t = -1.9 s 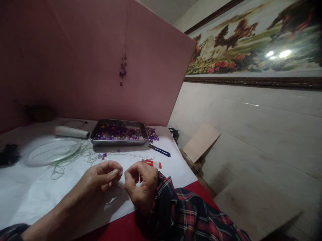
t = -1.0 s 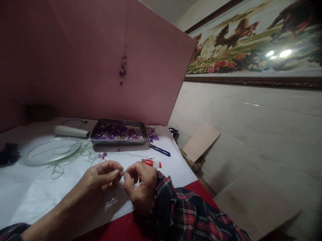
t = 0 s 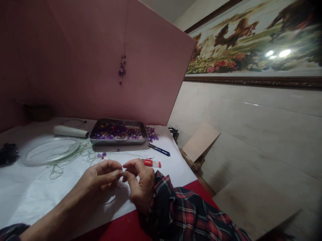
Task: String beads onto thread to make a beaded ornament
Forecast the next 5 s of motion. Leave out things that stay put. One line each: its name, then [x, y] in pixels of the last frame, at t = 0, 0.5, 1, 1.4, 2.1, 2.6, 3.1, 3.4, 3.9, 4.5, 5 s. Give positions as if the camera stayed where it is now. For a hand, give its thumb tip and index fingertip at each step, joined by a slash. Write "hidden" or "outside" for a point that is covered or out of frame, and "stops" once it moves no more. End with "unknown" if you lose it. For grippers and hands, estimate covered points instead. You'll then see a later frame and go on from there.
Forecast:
thread with clear beads: [122, 171] [120, 170] [121, 171] [118, 168] [114, 165] [114, 165] [118, 171] [119, 175] [120, 176] [122, 178] [120, 181]
left hand: [123, 172]/[120, 169] [122, 169]/[120, 167] [123, 169]/[121, 171] [120, 166]/[116, 166] [115, 163]/[111, 160] [97, 149]/[93, 151] [110, 158]/[103, 161] [116, 159]/[110, 162] [123, 179]/[121, 169] [126, 176]/[121, 174] [122, 179]/[119, 178]
right hand: [124, 172]/[122, 171] [124, 171]/[123, 168] [123, 173]/[125, 167] [129, 157]/[124, 169] [120, 171]/[124, 173] [125, 166]/[128, 170] [132, 159]/[136, 164] [133, 156]/[134, 165] [132, 156]/[133, 164] [133, 155]/[134, 162] [127, 161]/[129, 168]

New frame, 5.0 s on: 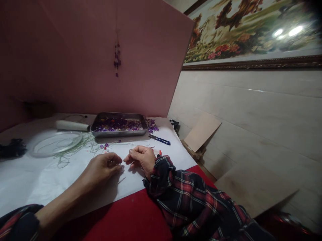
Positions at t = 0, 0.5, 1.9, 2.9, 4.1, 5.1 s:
left hand: [124, 166]/[121, 165] [116, 159]/[116, 158] [118, 158]/[119, 153] [120, 158]/[121, 154] [122, 159]/[121, 155] [125, 155]/[118, 161]
right hand: [127, 149]/[130, 156] [125, 152]/[131, 158] [126, 159]/[127, 161] [125, 161]/[126, 163] [125, 161]/[126, 163] [123, 160]/[123, 161]

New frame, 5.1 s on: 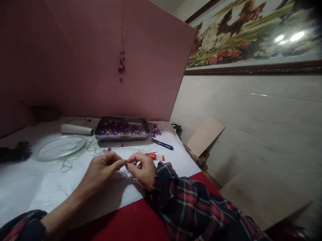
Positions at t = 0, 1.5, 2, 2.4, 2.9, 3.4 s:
left hand: [127, 160]/[121, 167] [118, 173]/[115, 179] [125, 165]/[129, 165] [130, 171]/[127, 171] [131, 168]/[129, 164] [127, 163]/[121, 171]
right hand: [126, 165]/[126, 167] [133, 157]/[132, 159] [134, 154]/[132, 156] [135, 152]/[133, 155] [140, 147]/[140, 150] [137, 150]/[136, 154]

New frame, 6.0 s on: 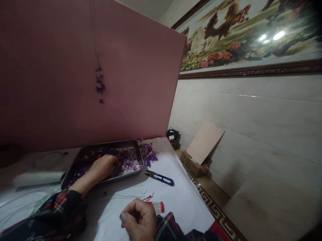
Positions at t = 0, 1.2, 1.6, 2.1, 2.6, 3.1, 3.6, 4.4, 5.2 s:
right hand: [121, 215]/[120, 219] [118, 230]/[120, 238] [116, 238]/outside outside outside outside outside stops

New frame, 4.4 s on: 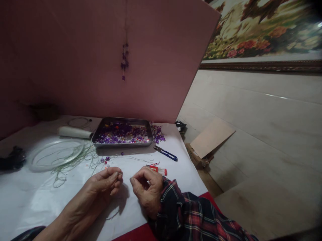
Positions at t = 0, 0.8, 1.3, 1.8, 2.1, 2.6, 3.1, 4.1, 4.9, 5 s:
left hand: [122, 175]/[121, 172] [123, 175]/[121, 172] [122, 175]/[119, 173] [125, 177]/[122, 172] [127, 177]/[124, 181] [119, 169]/[115, 175] [121, 172]/[117, 175] [135, 186]/[135, 191] [133, 180]/[129, 183] [132, 179]/[128, 182]
right hand: [133, 178]/[134, 187] [133, 178]/[134, 188] [133, 179]/[134, 188] [132, 179]/[133, 186] [129, 180]/[132, 188] [140, 165]/[139, 170] [141, 166]/[141, 169] [134, 173]/[135, 174] [135, 177]/[134, 184] [135, 176]/[134, 183]

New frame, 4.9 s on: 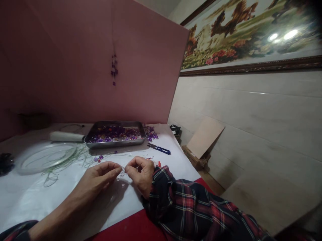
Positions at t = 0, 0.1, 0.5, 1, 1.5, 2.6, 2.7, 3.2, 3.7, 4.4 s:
left hand: [125, 168]/[121, 173] [124, 167]/[121, 173] [122, 166]/[120, 172] [121, 166]/[120, 171] [122, 166]/[120, 171] [123, 168]/[122, 175] [123, 168]/[122, 175] [122, 166]/[119, 176] [116, 169]/[113, 162] [114, 169]/[114, 160]
right hand: [127, 168]/[127, 174] [127, 167]/[127, 173] [128, 164]/[124, 165] [128, 165]/[128, 169] [128, 165]/[127, 170] [124, 169]/[121, 169] [124, 168]/[122, 170] [125, 168]/[122, 171] [127, 165]/[125, 167] [128, 162]/[127, 164]

